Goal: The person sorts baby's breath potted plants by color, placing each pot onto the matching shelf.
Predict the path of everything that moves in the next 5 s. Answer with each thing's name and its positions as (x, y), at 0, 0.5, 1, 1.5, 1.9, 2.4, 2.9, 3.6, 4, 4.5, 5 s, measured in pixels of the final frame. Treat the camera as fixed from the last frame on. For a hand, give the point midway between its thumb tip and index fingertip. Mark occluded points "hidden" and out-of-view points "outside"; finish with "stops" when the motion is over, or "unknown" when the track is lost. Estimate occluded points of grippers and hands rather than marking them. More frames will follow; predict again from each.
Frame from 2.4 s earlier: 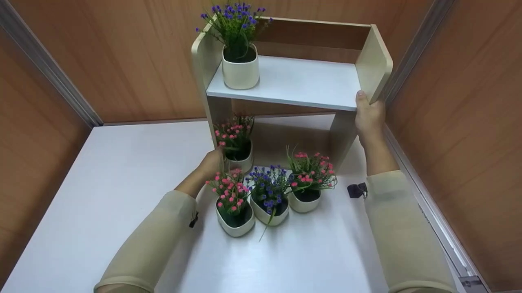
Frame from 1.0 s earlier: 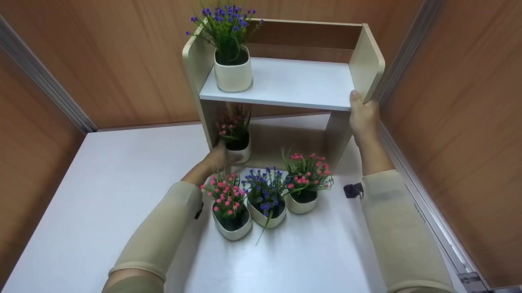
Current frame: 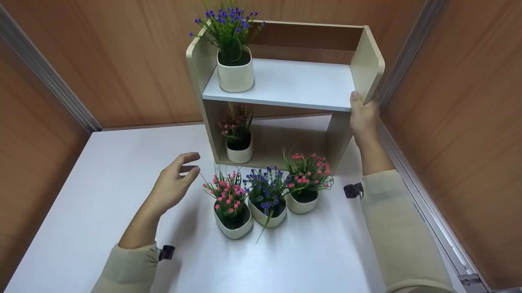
pink baby's breath in white pot: (232, 207) (232, 207) (232, 207) (232, 207) (232, 207) (231, 205) (228, 202) (214, 174) (216, 150) (242, 135) (267, 137)
left hand: (195, 162) (184, 197) (197, 221) (215, 224) (220, 220) (225, 216) (223, 211) (209, 183) (210, 160) (238, 144) (260, 145)

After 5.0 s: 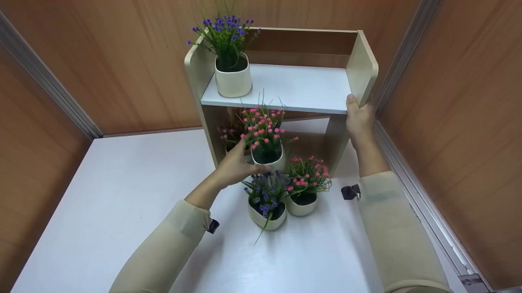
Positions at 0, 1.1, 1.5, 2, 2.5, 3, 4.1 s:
pink baby's breath in white pot: (265, 141) (274, 147) (274, 142) stops
left hand: (259, 149) (269, 152) (267, 148) (270, 149) (265, 146) (256, 147) (222, 205)

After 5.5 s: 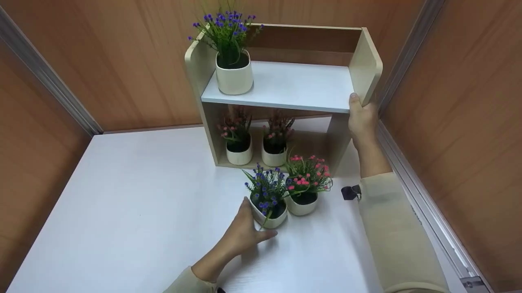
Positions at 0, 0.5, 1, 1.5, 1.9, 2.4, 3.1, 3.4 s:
purple baby's breath in white pot: (268, 199) (269, 197) (268, 197) (261, 198) (252, 188) (251, 164) (269, 123) (279, 105)
left hand: (257, 214) (257, 207) (260, 205) (250, 205) (241, 196) (238, 176) (256, 135) (263, 117)

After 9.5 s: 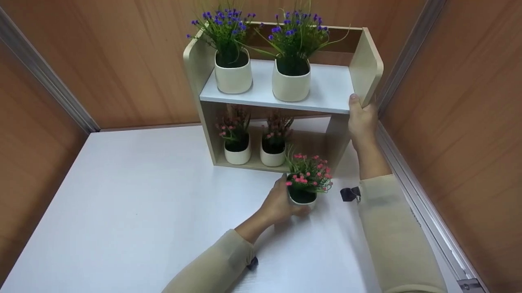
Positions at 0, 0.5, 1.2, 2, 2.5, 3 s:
pink baby's breath in white pot: (305, 183) (306, 180) (311, 165) (312, 153) (311, 147) (311, 145)
left hand: (294, 190) (297, 186) (302, 171) (306, 159) (303, 151) (301, 149)

